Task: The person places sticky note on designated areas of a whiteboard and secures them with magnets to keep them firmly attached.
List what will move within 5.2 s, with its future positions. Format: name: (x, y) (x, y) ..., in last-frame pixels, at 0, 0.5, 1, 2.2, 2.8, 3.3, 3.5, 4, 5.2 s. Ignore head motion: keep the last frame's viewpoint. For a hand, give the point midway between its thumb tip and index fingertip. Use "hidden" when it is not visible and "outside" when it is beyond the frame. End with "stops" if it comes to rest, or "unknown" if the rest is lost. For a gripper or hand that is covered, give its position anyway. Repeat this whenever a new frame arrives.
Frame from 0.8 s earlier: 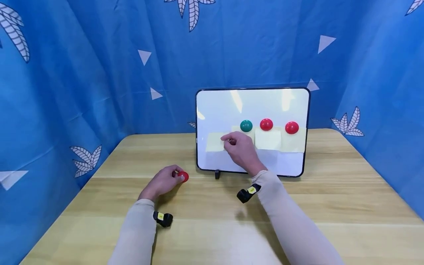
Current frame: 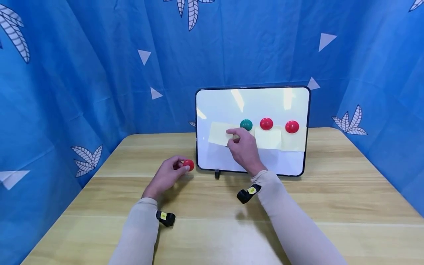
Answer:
red round magnet: (188, 165) (189, 155) (194, 148) (210, 132) (213, 126) (218, 125) stops
left hand: (186, 165) (187, 155) (192, 147) (207, 131) (210, 123) (216, 123) (216, 123) (215, 123) (211, 130)
right hand: (224, 136) (224, 136) (221, 138) (219, 137) (220, 137) (221, 137) (221, 137) (220, 138) (220, 144)

